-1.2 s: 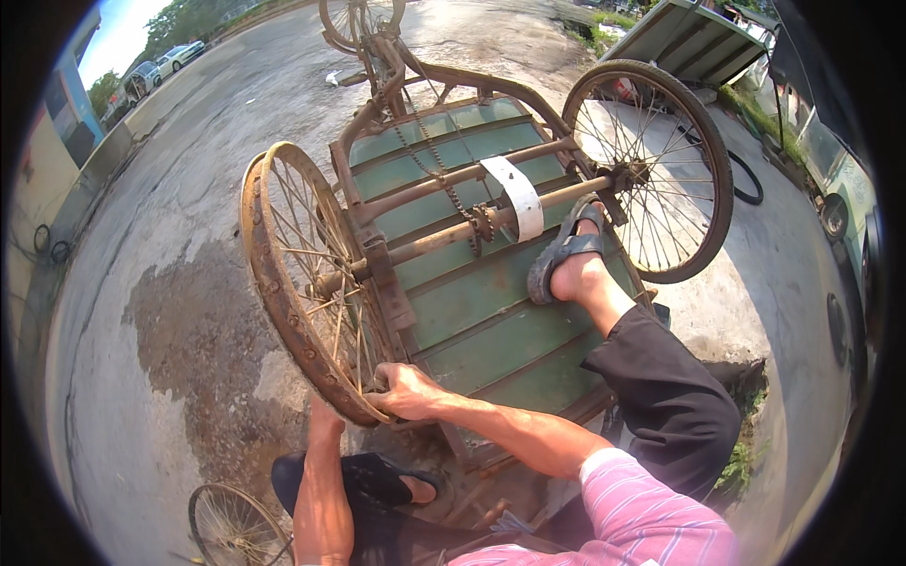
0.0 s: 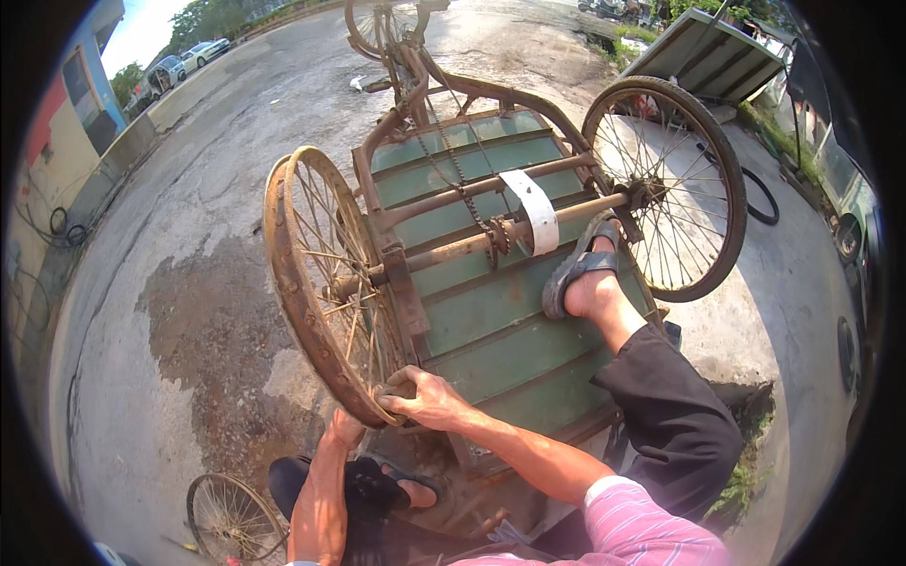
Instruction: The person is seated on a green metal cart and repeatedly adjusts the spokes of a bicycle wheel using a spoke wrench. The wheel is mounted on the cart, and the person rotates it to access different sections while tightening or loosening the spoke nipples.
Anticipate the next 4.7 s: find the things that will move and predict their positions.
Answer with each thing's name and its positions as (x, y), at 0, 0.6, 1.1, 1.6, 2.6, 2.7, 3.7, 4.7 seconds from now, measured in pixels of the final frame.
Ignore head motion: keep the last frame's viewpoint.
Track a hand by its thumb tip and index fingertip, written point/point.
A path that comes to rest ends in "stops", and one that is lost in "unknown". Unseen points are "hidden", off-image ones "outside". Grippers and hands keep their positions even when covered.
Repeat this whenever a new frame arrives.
rusty spoked wheel without tire: (341, 287) (341, 286) (341, 287) (330, 293) (326, 300) (327, 299) (319, 298) (320, 296)
left hand: (388, 405)/(386, 393) (379, 393)/(385, 393) (383, 399)/(381, 391) (362, 394)/(367, 386) (347, 389)/(360, 398) (355, 392)/(366, 399) (355, 385)/(353, 381) (374, 406)/(370, 394)
right hand: (382, 398)/(394, 395) (385, 405)/(383, 386) (381, 407)/(390, 394) (371, 406)/(379, 399) (376, 386)/(382, 411) (377, 386)/(383, 410) (393, 388)/(392, 410) (396, 394)/(396, 406)

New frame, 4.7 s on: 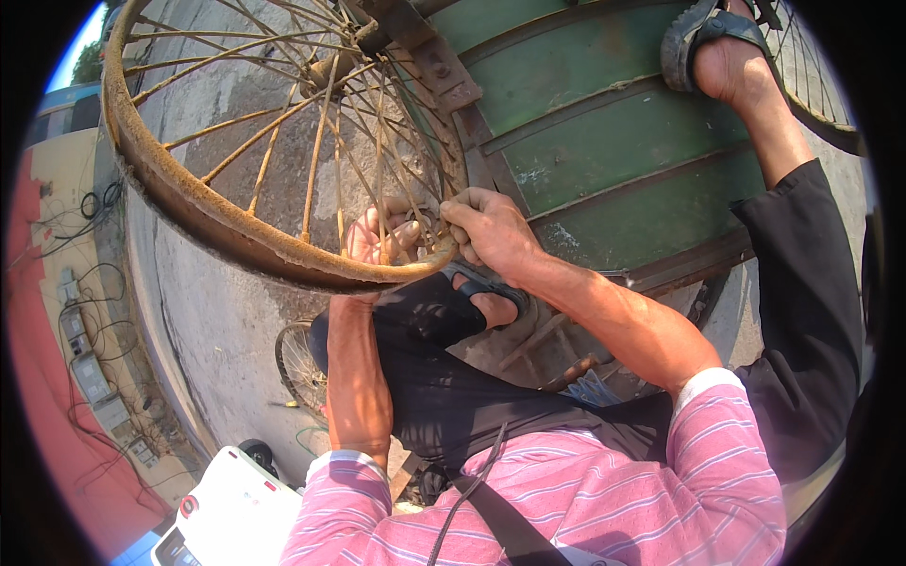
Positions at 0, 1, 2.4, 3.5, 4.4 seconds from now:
left hand: (415, 227)/(411, 208) (412, 223)/(412, 198) (359, 158)/(389, 157) (350, 166)/(387, 157) (350, 145)/(396, 144)
right hand: (444, 204)/(448, 220) (430, 221)/(443, 214) (438, 203)/(452, 218) (409, 221)/(427, 233) (401, 227)/(417, 232)

